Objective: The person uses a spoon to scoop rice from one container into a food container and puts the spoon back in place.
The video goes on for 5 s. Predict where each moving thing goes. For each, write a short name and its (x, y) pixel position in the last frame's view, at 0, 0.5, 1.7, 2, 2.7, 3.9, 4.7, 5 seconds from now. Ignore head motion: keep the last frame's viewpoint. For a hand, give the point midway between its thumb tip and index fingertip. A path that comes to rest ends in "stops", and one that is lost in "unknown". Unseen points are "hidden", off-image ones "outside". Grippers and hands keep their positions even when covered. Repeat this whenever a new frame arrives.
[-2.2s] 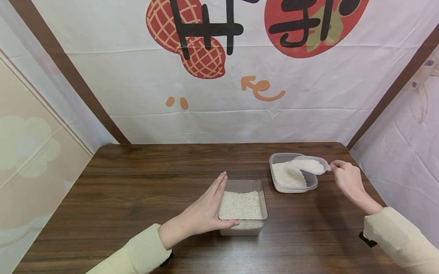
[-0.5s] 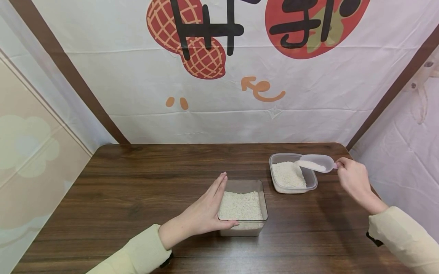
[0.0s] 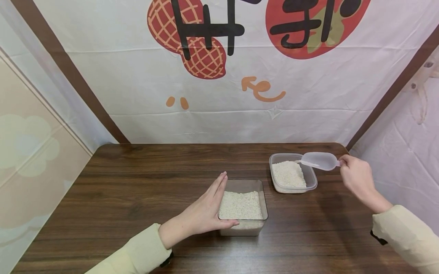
translucent plastic scoop: (321, 161) (322, 161) (308, 160) (303, 160) (290, 165) (269, 179) (255, 186) (252, 188)
right hand: (332, 161) (332, 161) (320, 160) (315, 160) (304, 163) (282, 175) (268, 181) (266, 185)

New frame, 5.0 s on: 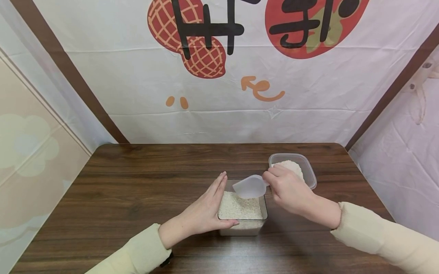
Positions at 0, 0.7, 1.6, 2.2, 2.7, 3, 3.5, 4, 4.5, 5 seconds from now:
translucent plastic scoop: (251, 186) (245, 193) (242, 200) (239, 206) (239, 206) (239, 206) (241, 204) (243, 201) (249, 197) (255, 190)
right hand: (265, 183) (254, 188) (248, 195) (248, 199) (246, 196) (245, 195) (249, 193) (254, 191) (260, 190) (269, 185)

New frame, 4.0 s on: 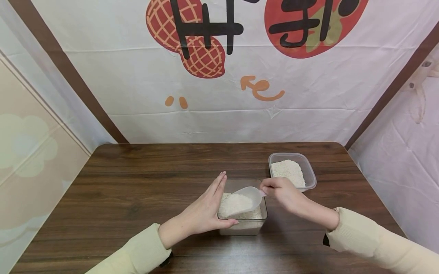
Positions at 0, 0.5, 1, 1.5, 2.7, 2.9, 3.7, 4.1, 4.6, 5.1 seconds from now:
translucent plastic scoop: (244, 201) (249, 197) (255, 190) (262, 183) (286, 170) (290, 168) (299, 163) (302, 165) stops
right hand: (254, 191) (260, 190) (269, 186) (277, 180) (299, 171) (304, 169) (314, 167) (316, 167) stops

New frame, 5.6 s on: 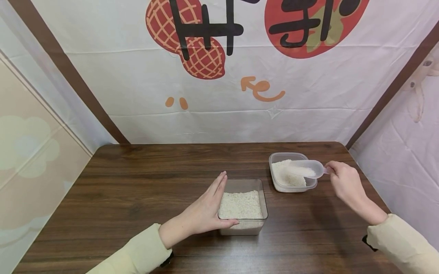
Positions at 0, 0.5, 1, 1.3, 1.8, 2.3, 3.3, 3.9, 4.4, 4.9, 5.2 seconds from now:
translucent plastic scoop: (307, 168) (312, 165) (308, 162) (302, 162) (289, 165) (279, 169) (259, 186) (252, 191) (248, 196) (246, 202) (245, 205)
right hand: (319, 169) (323, 165) (320, 162) (313, 161) (301, 163) (291, 167) (273, 180) (263, 189) (255, 192) (253, 195) (253, 197)

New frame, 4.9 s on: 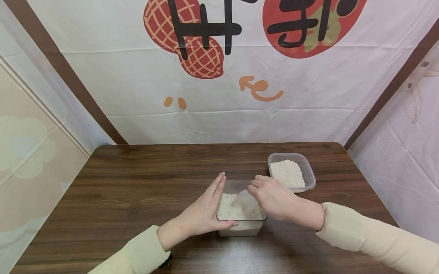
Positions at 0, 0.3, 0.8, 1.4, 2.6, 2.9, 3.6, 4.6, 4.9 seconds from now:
translucent plastic scoop: (245, 202) (243, 205) (242, 207) (240, 207) (246, 199) (250, 196) (260, 187) (281, 174) (287, 171)
right hand: (251, 195) (251, 197) (251, 198) (247, 197) (260, 195) (264, 193) (275, 187) (295, 176) (300, 174)

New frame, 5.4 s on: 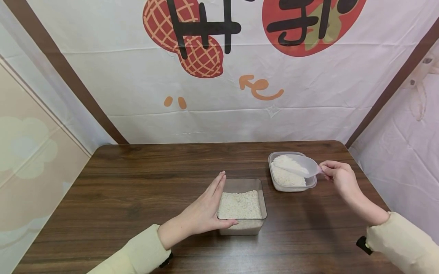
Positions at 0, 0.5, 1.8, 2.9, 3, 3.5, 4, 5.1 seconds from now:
translucent plastic scoop: (298, 165) (306, 166) (320, 175) (319, 166) (317, 165) (305, 165) (292, 167) (260, 182)
right hand: (311, 169) (319, 168) (332, 171) (331, 163) (328, 162) (316, 161) (306, 162) (275, 174)

